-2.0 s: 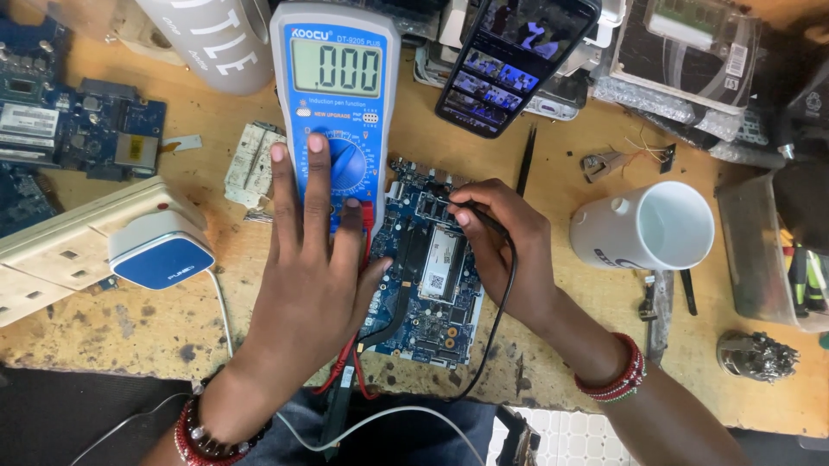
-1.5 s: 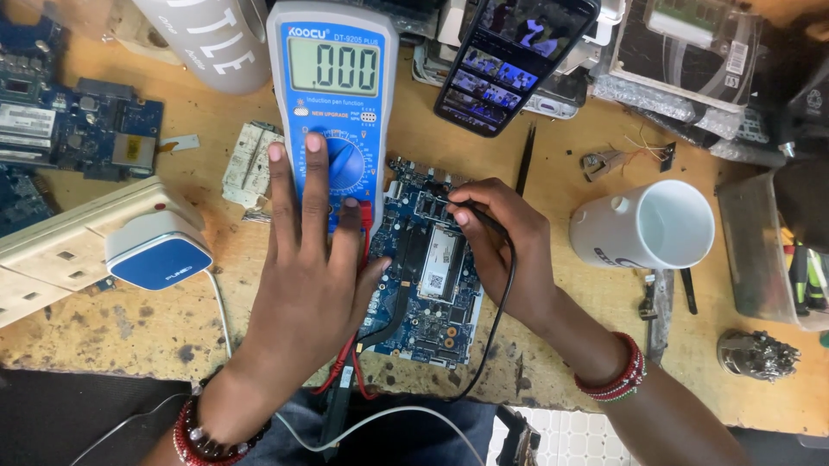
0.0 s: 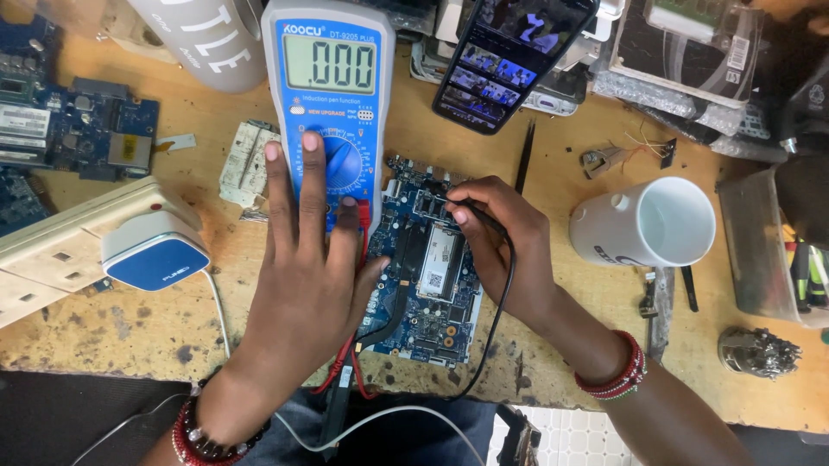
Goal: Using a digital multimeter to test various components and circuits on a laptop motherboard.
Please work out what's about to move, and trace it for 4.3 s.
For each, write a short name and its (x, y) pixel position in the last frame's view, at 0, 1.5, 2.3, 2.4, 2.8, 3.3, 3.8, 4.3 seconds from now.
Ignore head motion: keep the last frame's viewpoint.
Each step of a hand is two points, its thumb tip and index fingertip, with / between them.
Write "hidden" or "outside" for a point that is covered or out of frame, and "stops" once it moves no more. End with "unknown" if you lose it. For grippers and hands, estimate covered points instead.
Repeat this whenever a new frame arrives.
left hand: (393, 254)/(352, 206) (394, 254)/(353, 201) (395, 254)/(352, 202) (395, 254)/(352, 201) (395, 254)/(352, 202) (394, 254)/(353, 202) (397, 256)/(352, 199) (415, 274)/(350, 210)

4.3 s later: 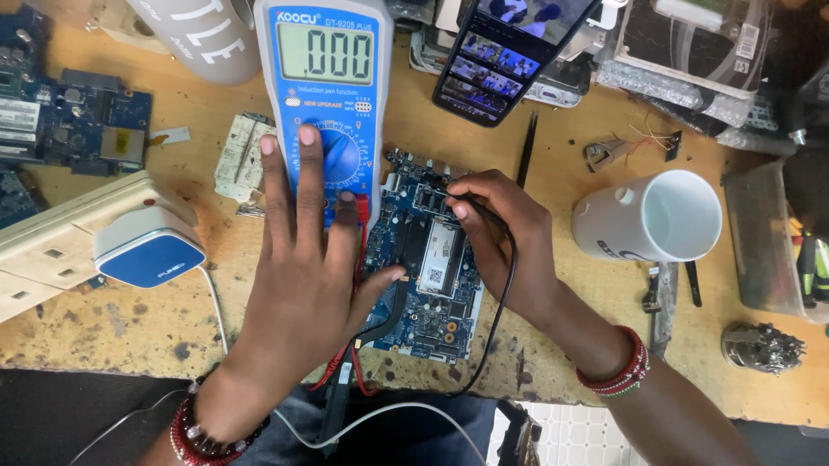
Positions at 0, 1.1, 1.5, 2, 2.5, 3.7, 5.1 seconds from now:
left hand: (414, 271)/(348, 205) (379, 244)/(350, 204) stops

